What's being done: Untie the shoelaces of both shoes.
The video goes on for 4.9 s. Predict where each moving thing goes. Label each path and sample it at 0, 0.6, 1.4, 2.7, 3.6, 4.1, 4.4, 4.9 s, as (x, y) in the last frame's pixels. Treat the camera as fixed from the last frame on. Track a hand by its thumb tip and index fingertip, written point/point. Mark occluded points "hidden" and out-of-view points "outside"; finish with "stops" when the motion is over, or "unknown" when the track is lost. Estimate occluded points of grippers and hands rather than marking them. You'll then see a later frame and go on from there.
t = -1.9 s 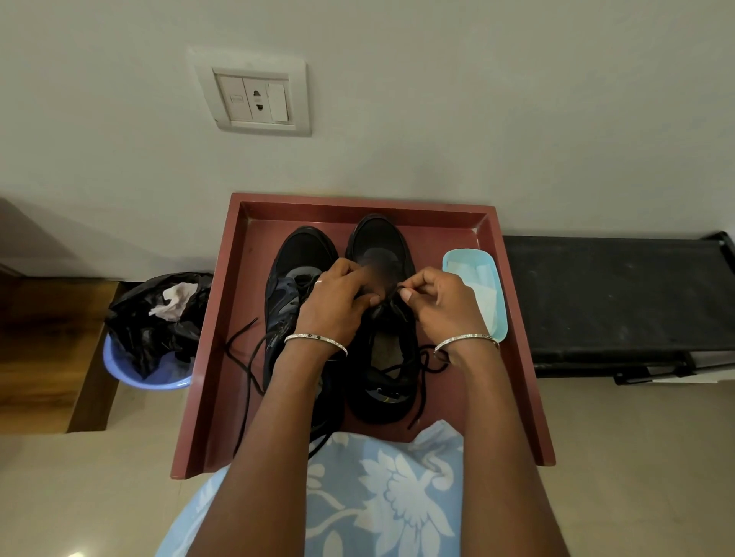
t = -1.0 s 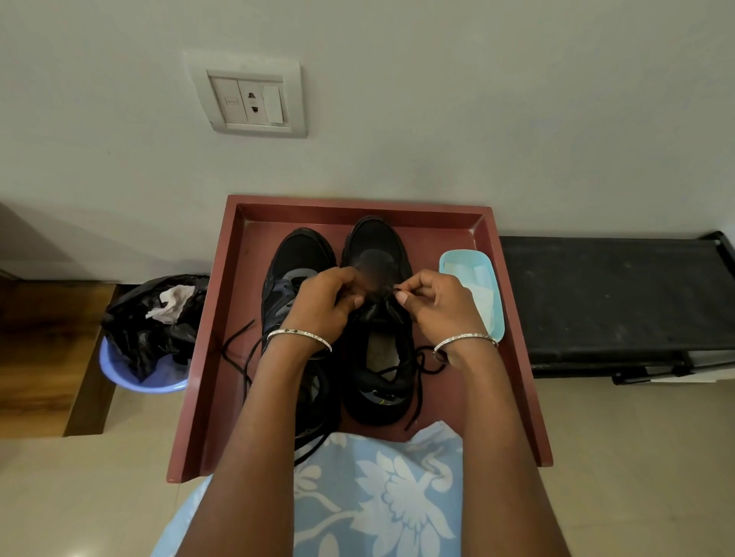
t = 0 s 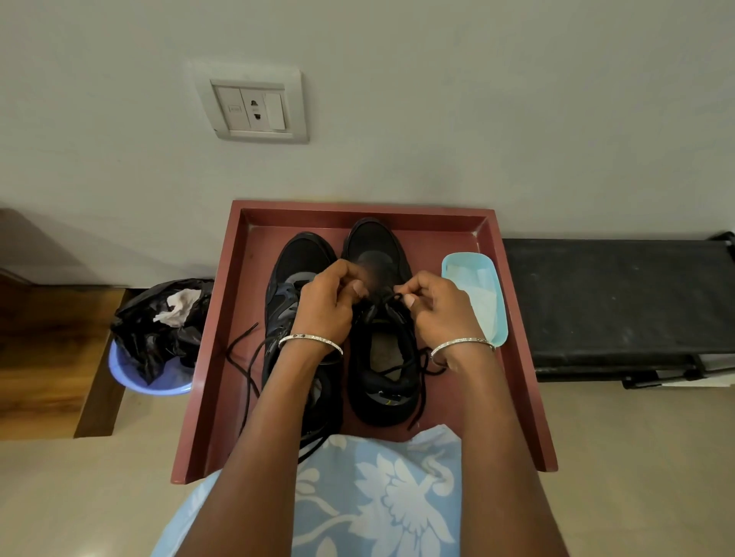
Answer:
black shoelace: (385, 297) (382, 310) (435, 224) (510, 319) (386, 238) (377, 18) (351, 44) (368, 220)
left hand: (354, 282)/(365, 279) (355, 329)/(351, 308) (416, 326)/(365, 291) (373, 319)/(349, 327) outside/(387, 125) unknown
right hand: (411, 301)/(398, 294) (411, 284)/(420, 316) (474, 119)/(466, 160) (584, 274)/(547, 294) (342, 344)/(411, 318) (348, 345)/(401, 313) (348, 350)/(400, 315) (438, 335)/(443, 302)

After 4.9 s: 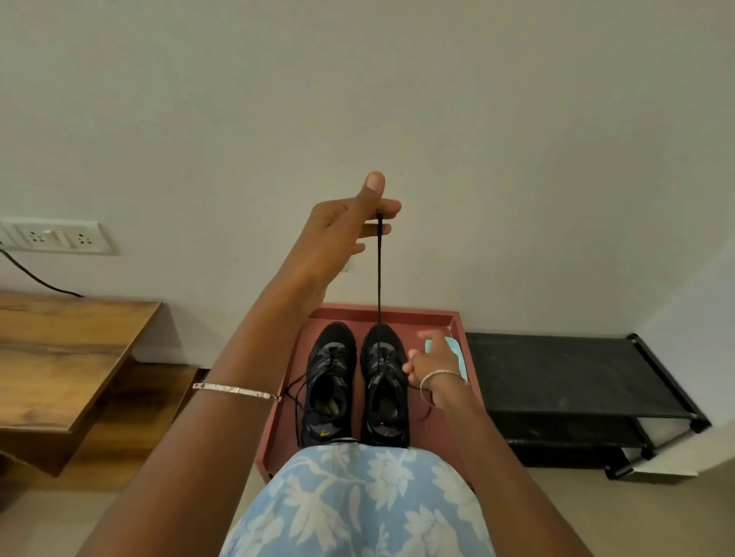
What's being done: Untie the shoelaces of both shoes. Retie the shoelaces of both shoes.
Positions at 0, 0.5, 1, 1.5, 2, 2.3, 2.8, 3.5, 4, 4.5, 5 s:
black shoelace: (380, 287) (394, 307) (404, 293) (419, 283) (415, 281) (416, 292) (403, 304) (382, 299) (402, 225) (383, 320) (386, 363)
left hand: (377, 180)/(402, 211) (408, 219)/(414, 211) (414, 201)/(412, 203) (432, 198)/(430, 196) (426, 186)/(434, 198) (435, 207)/(439, 207) (450, 218)/(444, 217) (414, 209)/(404, 214) (356, 188)/(357, 198) (321, 237)/(317, 236) (259, 327)/(244, 341)
right hand: (415, 356)/(419, 341) (437, 244)/(435, 238) (445, 206)/(436, 212) (442, 186)/(443, 188) (444, 185)/(444, 185) (445, 205)/(435, 208) (451, 206)/(439, 226) (416, 250)/(417, 229) (462, 223)/(450, 238) (490, 265)/(486, 273) (512, 391)/(520, 412)

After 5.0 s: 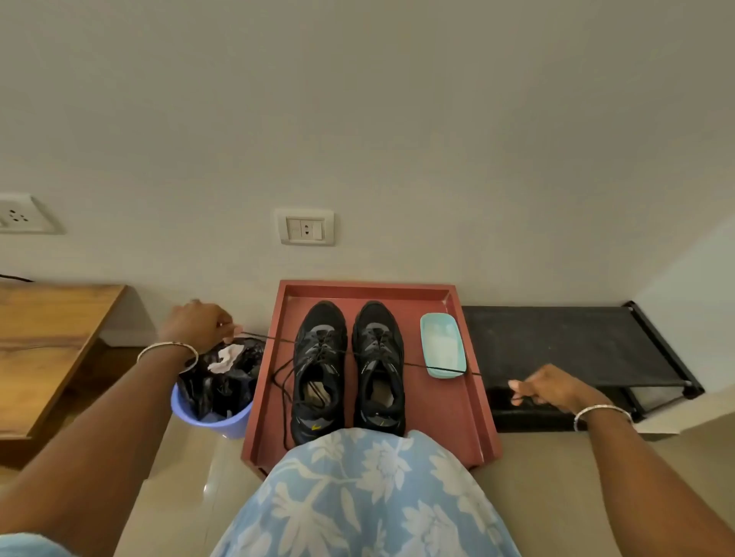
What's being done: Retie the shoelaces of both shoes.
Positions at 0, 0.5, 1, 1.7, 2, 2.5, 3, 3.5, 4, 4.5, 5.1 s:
black shoelace: (379, 358) (382, 357) (384, 365) (386, 371) (381, 352) (379, 352) (376, 337) (379, 340) (380, 348) (378, 335) (382, 343)
left hand: (239, 324)/(223, 341) (365, 350)/(368, 342) (366, 357)/(363, 365) (371, 359)/(356, 374) (363, 325)/(373, 348) (352, 332)/(362, 337) (370, 336)/(377, 330) (368, 332)/(378, 333) (376, 337)/(369, 337) (376, 337)/(376, 335) (380, 345)/(374, 344)
right hand: (510, 382)/(518, 404) (413, 347)/(424, 364) (397, 367)/(400, 371) (401, 370)/(403, 386) (406, 331)/(391, 338) (405, 333)/(392, 337) (385, 338)/(380, 329) (384, 339)/(388, 341) (385, 339)/(394, 337) (382, 339)/(378, 336) (384, 333)/(381, 341)

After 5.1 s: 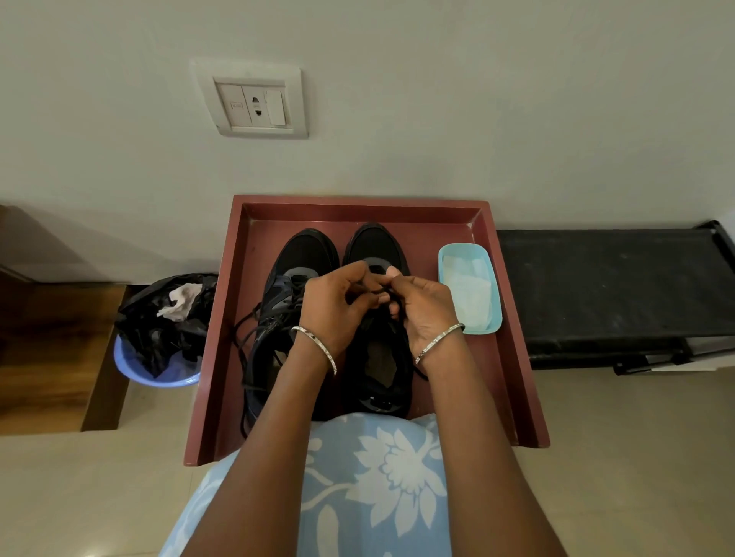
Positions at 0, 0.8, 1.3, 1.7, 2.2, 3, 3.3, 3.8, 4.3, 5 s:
black sneaker: (378, 324) (378, 324) (378, 324) (378, 324) (378, 324) (378, 324) (378, 324) (386, 314) (409, 310) (401, 293)
black sneaker with yellow heel mark: (285, 318) (285, 318) (285, 318) (285, 318) (285, 318) (285, 318) (285, 318) (285, 318) (295, 314) (322, 323)
black shoelace: (385, 289) (378, 293) (379, 291) (391, 308) (396, 306) (396, 314) (389, 309) (399, 280) stops
left hand: (381, 294)/(372, 293) (373, 277)/(371, 288) (369, 281)/(373, 290) (357, 270)/(351, 283) (365, 268)/(354, 279) (361, 287)/(368, 296) (346, 294)/(351, 297) (360, 347)/(357, 348) (316, 320)/(325, 314) (313, 320)/(298, 319)
right hand: (387, 273)/(382, 284) (381, 308)/(382, 280) (381, 287)/(382, 285) (422, 305)/(418, 314) (419, 310)/(416, 322) (390, 340)/(400, 311) (389, 334)/(406, 305) (404, 311)/(419, 301) (421, 297)/(435, 284) (351, 296)/(336, 287)

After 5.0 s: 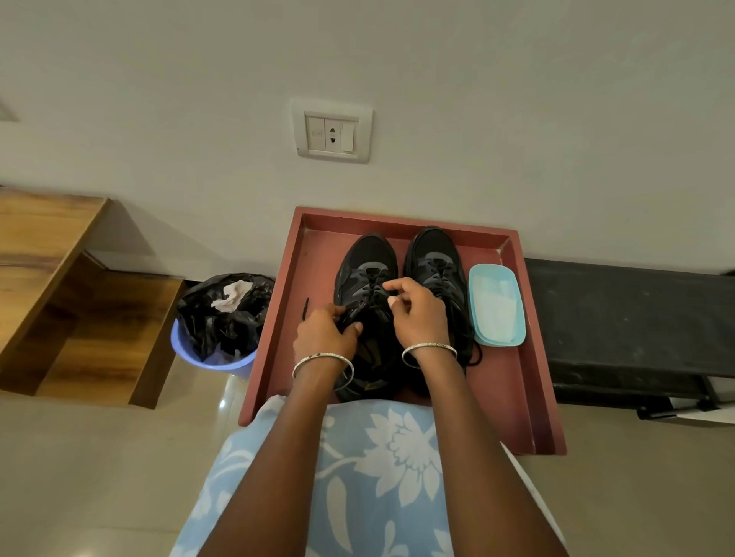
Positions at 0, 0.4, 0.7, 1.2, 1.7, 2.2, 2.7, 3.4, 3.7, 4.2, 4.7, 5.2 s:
left hand: (363, 311)/(348, 311) (353, 289)/(363, 286) (360, 293)/(365, 288) (365, 294)/(366, 290) (368, 294)/(369, 291) (357, 288)/(365, 289) (356, 292)/(361, 284) (369, 320)/(349, 278) (368, 319)/(349, 278) (373, 318)/(353, 282) (370, 313)/(364, 293) (366, 296)/(369, 295)

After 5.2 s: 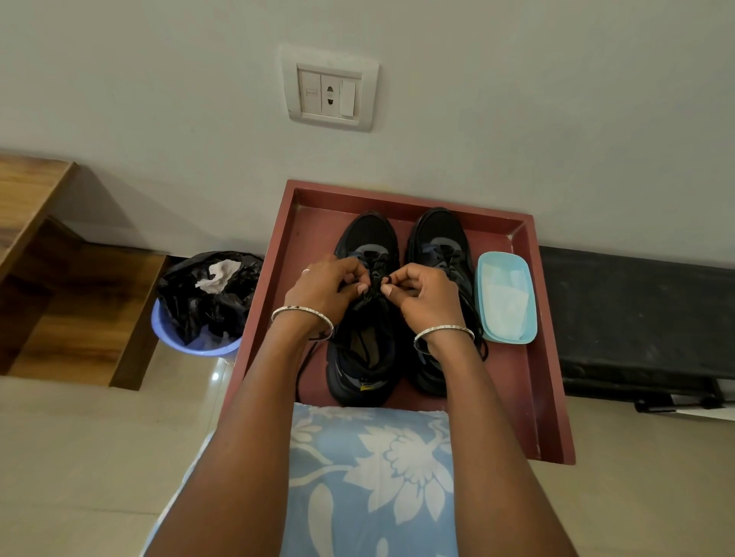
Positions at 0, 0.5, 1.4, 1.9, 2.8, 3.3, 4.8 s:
black shoelace: (376, 283) (371, 286) (370, 277) (366, 293) (413, 312) (476, 120) (431, 73)
left hand: (361, 285)/(364, 285) (342, 293)/(356, 284) (347, 278)/(352, 272) (340, 297)/(341, 278) (394, 307)/(367, 267) (400, 314)/(367, 272) outside
right hand: (384, 289)/(386, 288) (383, 291)/(385, 290) (385, 289)/(388, 284) (380, 299)/(381, 294) (450, 243)/(428, 225) outside (344, 332)/(400, 301)

